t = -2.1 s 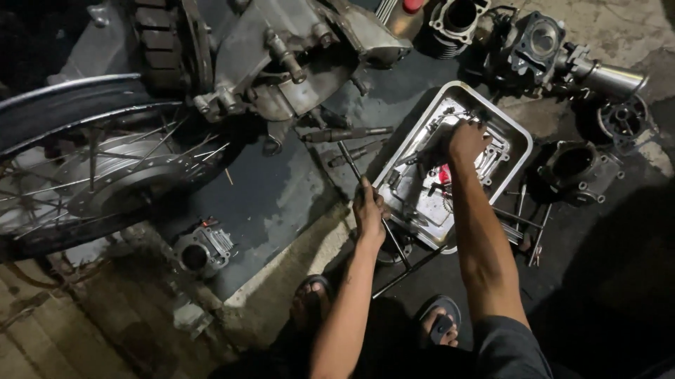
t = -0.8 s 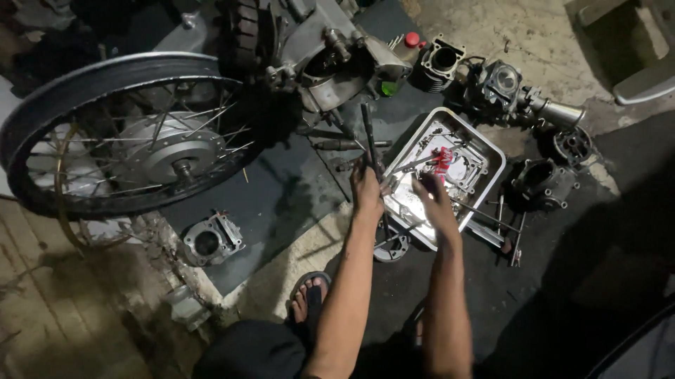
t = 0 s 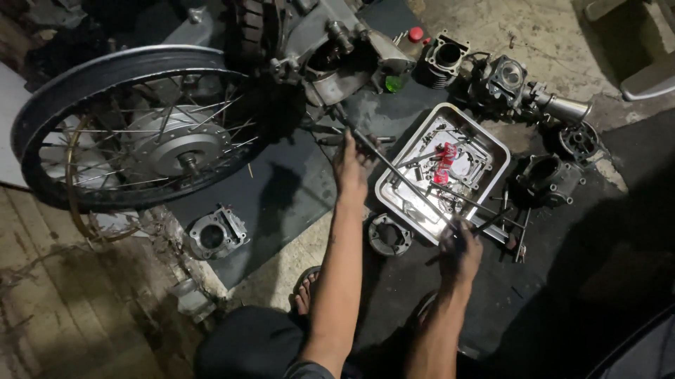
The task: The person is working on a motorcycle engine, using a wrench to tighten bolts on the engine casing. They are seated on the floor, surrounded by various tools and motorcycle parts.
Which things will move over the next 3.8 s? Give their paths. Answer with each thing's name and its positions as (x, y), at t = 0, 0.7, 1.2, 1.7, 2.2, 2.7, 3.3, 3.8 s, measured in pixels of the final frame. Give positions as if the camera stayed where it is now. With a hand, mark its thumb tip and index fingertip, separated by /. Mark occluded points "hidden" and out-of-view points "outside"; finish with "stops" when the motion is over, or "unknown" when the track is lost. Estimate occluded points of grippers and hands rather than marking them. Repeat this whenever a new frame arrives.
black T-handle socket wrench: (406, 181) (407, 189) (405, 189) (379, 173) (367, 164) (367, 165) (365, 164) (360, 165)
long steel bolt: hidden (335, 127) (337, 128) (319, 105) (310, 92) stops
left hand: (348, 136)/(354, 136) (343, 130)/(351, 133) (352, 128)/(352, 133) (336, 111)/(335, 112) (322, 102)/(328, 102) (318, 104)/(326, 102) (318, 103)/(328, 105) (318, 104)/(328, 107)
right hand: (462, 220)/(459, 215) (471, 225)/(467, 223) (466, 225)/(464, 224) (426, 219)/(423, 212) (409, 213)/(406, 203) (409, 205)/(405, 197) (405, 207)/(399, 200) (398, 212)/(392, 206)

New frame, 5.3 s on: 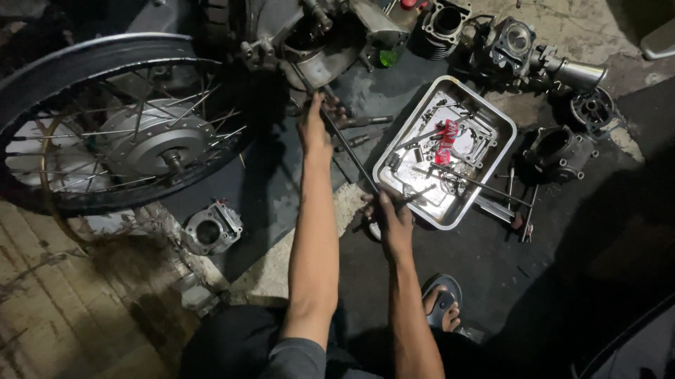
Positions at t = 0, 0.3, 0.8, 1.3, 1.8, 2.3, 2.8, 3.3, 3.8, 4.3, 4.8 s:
black T-handle socket wrench: (351, 153) (353, 144) (353, 145) (356, 143) (351, 144) (349, 143) (349, 142) (351, 138) (350, 139) (348, 137) (346, 135)
left hand: (318, 93)/(325, 98) (338, 112)/(345, 110) (344, 122)/(345, 124) (350, 127)/(353, 122) (343, 126)/(345, 123) (344, 126)/(344, 133) (347, 128)/(349, 128) (350, 118)/(346, 121) (352, 122)/(345, 128) (351, 129)/(352, 133) (353, 121)/(349, 128)
right hand: (382, 195)/(379, 186) (389, 178)/(383, 172) (393, 199)/(406, 187) (395, 178)/(383, 199) (393, 182)/(384, 201) (377, 198)/(382, 194) (390, 193)/(394, 199) (387, 190)/(386, 188) (391, 200)/(412, 185) (401, 178)/(392, 195) (381, 193)/(387, 179)

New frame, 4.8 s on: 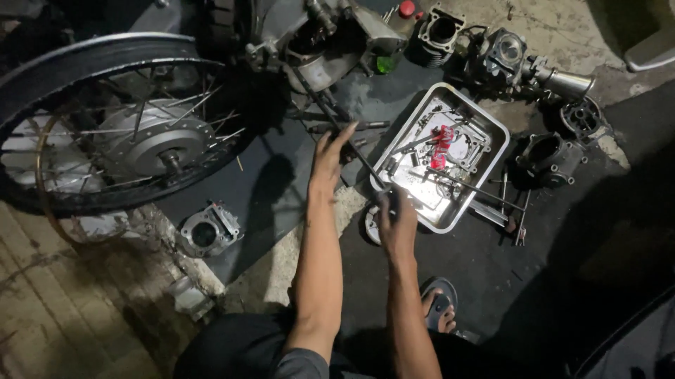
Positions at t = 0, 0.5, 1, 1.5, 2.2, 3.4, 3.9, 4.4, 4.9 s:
left hand: (355, 126)/(350, 132) (351, 128)/(344, 134) (358, 122)/(358, 119) (352, 121)/(341, 130) (350, 126)/(349, 120) (344, 122)/(347, 118) (345, 126)/(346, 118) (343, 125)/(347, 118) (335, 119)/(340, 115)
right hand: (382, 197)/(388, 183) (404, 198)/(414, 196) (391, 187)/(391, 203) (391, 200)/(421, 176) (414, 185)/(404, 206) (390, 178)/(387, 196) (397, 172)/(382, 195) (392, 177)/(379, 193) (408, 188)/(397, 200)

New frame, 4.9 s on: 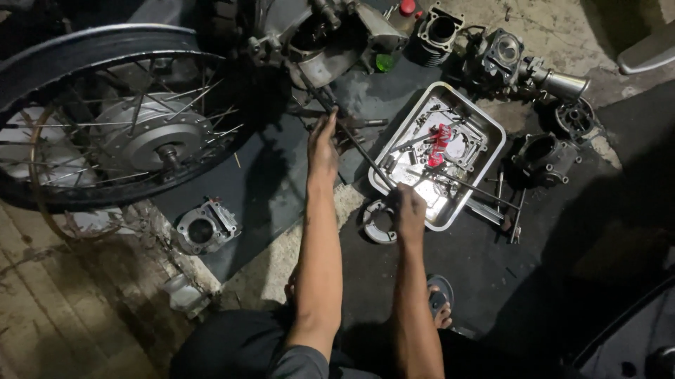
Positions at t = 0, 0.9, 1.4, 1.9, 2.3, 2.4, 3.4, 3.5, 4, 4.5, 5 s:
black T-handle socket wrench: (351, 138) (378, 130) (359, 141) (349, 132) (347, 134) (348, 134) (518, 163) (518, 161) (539, 163) (536, 168) (526, 145)
left hand: (331, 114)/(335, 110) (344, 101)/(340, 102) (333, 106)/(336, 102) (338, 111)/(342, 104) (336, 114)/(337, 107) (337, 114)/(338, 109) (481, 130)/(485, 149) (463, 130)/(473, 140) (436, 133)/(438, 127) (437, 133)/(438, 129) (453, 113)/(455, 106)
right hand: (404, 183)/(392, 195) (432, 172)/(424, 169) (393, 191)/(390, 182) (391, 168)/(378, 183) (387, 178)/(382, 178) (386, 177)/(380, 181) (582, 195)/(567, 187) (575, 184)/(560, 186) (578, 193)/(567, 186) (571, 190)/(560, 188) (575, 182)/(560, 178)

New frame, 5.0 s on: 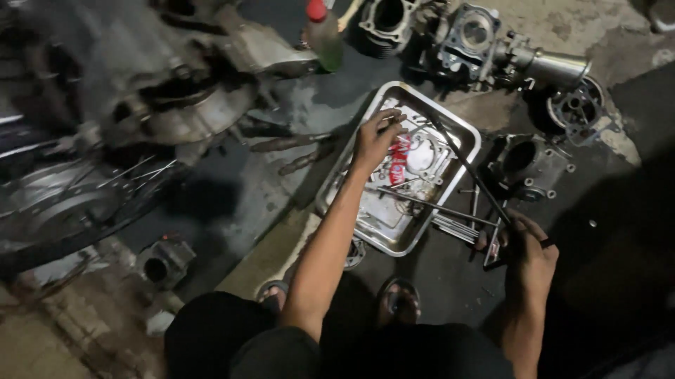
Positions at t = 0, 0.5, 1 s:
black T-handle socket wrench: (471, 173) (378, 212) (355, 214)
long steel bolt: (391, 125) (286, 156) (250, 149)
left hand: (396, 124)/(399, 114) (286, 154)/(269, 149) (272, 153)/(271, 144)
right hand: (521, 225)/(508, 214) (453, 267)/(443, 246) (421, 271)/(413, 252)

